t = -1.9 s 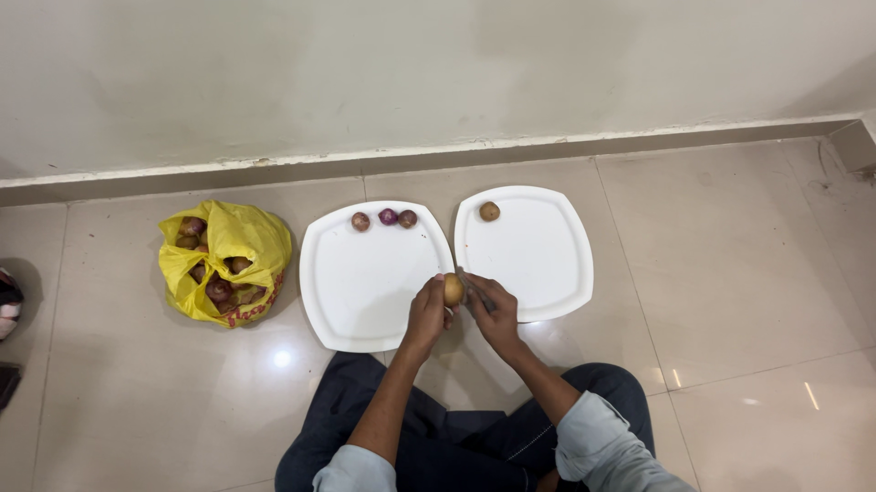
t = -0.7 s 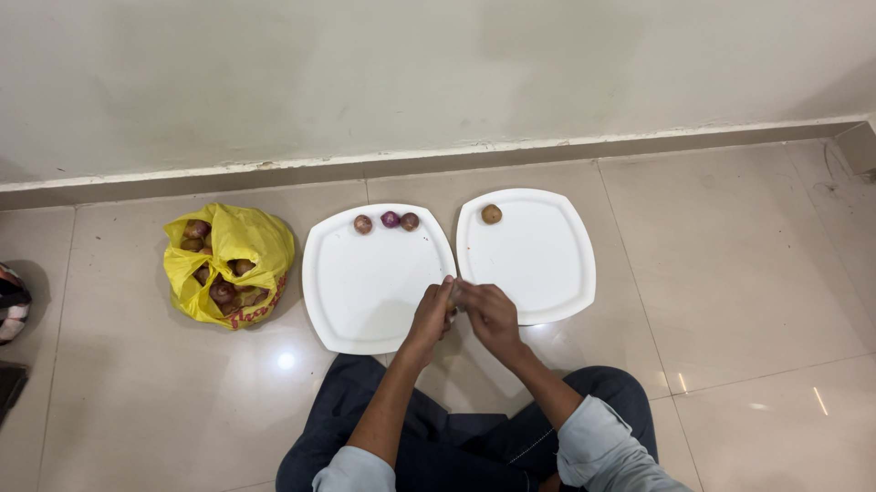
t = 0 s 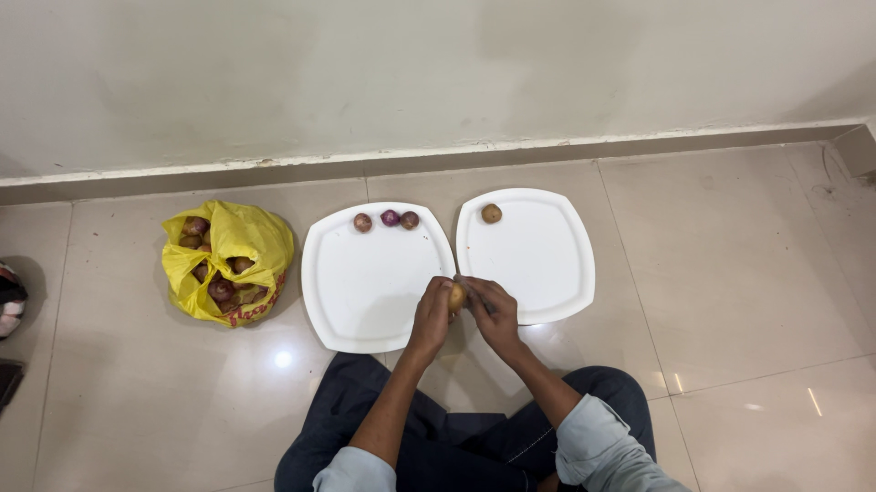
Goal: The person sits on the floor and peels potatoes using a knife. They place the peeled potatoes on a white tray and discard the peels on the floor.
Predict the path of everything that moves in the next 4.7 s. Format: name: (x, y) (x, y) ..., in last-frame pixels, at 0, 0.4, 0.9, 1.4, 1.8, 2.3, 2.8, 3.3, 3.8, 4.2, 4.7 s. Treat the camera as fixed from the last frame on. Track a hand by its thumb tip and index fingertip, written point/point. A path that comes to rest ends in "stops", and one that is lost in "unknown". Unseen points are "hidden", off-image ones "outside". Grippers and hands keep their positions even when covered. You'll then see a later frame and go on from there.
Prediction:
small grey scraping tool: (467, 290) (453, 295) (456, 293) (459, 290) (448, 300) (459, 291) (461, 288) (460, 288) (459, 288) (459, 291) (453, 295)
right hand: (471, 292)/(462, 277) (467, 303)/(453, 291) (462, 307)/(449, 302) (469, 298)/(460, 283) (460, 309)/(449, 303) (468, 300)/(460, 280) (467, 298)/(463, 279) (467, 303)/(454, 291) (471, 297)/(459, 284) (469, 302)/(459, 287) (464, 305)/(455, 295)

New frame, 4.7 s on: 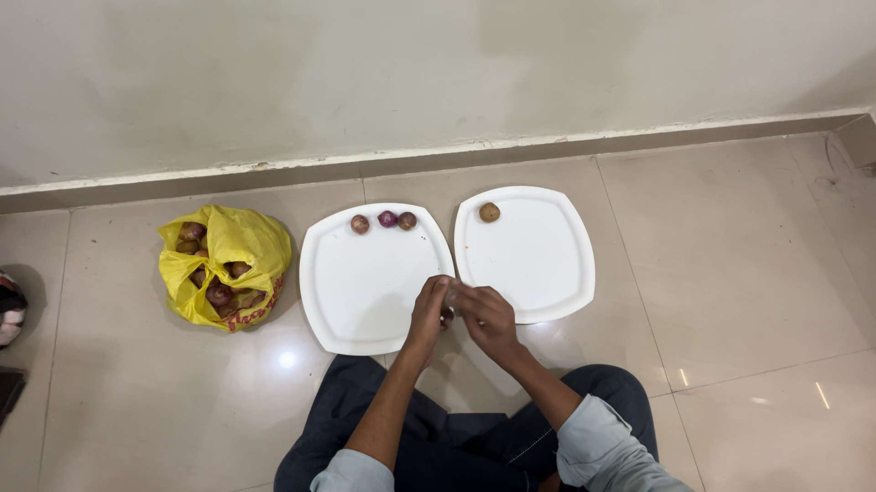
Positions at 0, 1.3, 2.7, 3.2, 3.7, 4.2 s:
left hand: (441, 279)/(457, 286) (436, 279)/(452, 295) (435, 279)/(444, 292) (433, 279)/(447, 297) (442, 277)/(451, 304) (438, 279)/(453, 295)

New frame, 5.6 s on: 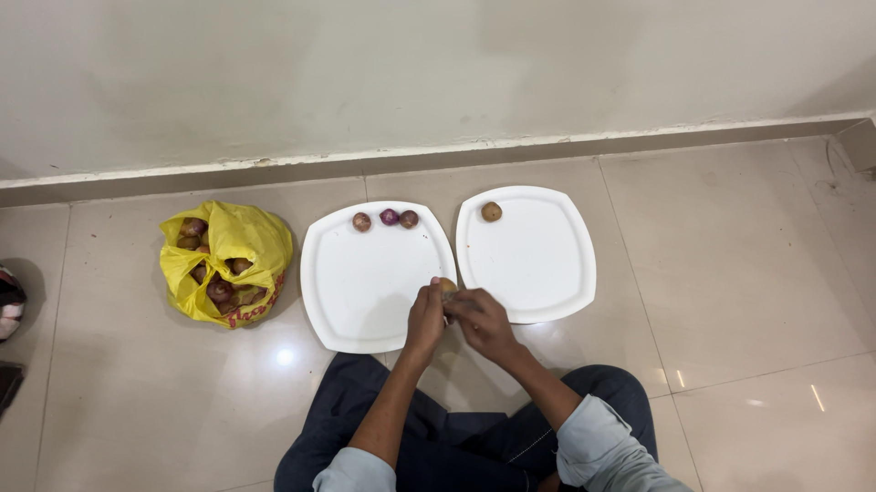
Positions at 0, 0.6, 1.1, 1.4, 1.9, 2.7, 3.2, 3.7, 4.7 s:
small grey scraping tool: (449, 301) (460, 292) (448, 302) (461, 290) (452, 296) (476, 307) (469, 295) (454, 298) (464, 291)
left hand: (434, 277)/(450, 296) (428, 283)/(451, 292) (434, 283)/(451, 299) (436, 283)/(457, 307) (435, 282)/(453, 284) (461, 294)/(455, 271) (451, 282)/(455, 273) (444, 281)/(450, 282) (435, 281)/(453, 280)
right hand: (459, 310)/(446, 303) (467, 298)/(456, 284) (456, 312)/(446, 306) (471, 296)/(460, 284) (461, 309)/(447, 298) (477, 284)/(468, 275) (475, 289)/(465, 275) (467, 306)/(453, 299) (470, 294)/(466, 276)

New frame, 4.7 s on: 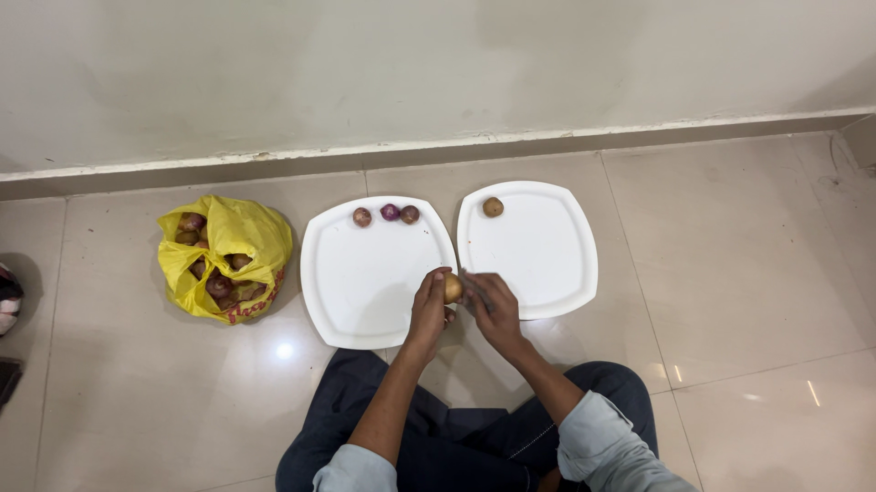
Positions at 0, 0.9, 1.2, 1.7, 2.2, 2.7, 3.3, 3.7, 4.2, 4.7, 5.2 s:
yellow-brown potato: (452, 287) (450, 290) (452, 286) (460, 287) (470, 288) (470, 285) stops
small grey scraping tool: (465, 287) (452, 295) (452, 295) (480, 299) (488, 281) (486, 272) (467, 277) (480, 285) (481, 286) (482, 292) (471, 281)
left hand: (436, 277)/(454, 276) (436, 277)/(457, 291) (440, 274)/(454, 294) (474, 297)/(461, 263) (487, 299)/(472, 275) (480, 293)/(467, 274) (472, 290)/(460, 274) (478, 294)/(460, 276) (487, 291)/(467, 271) (456, 263)/(472, 277) (453, 261)/(470, 285)
right hand: (472, 290)/(467, 272) (468, 303)/(453, 294) (463, 307)/(450, 300) (484, 287)/(472, 275) (489, 291)/(480, 277) (492, 289)/(479, 272) (482, 289)/(467, 276) (483, 292)/(468, 276) (491, 290)/(475, 274) (488, 286)/(476, 269) (481, 292)/(470, 271)

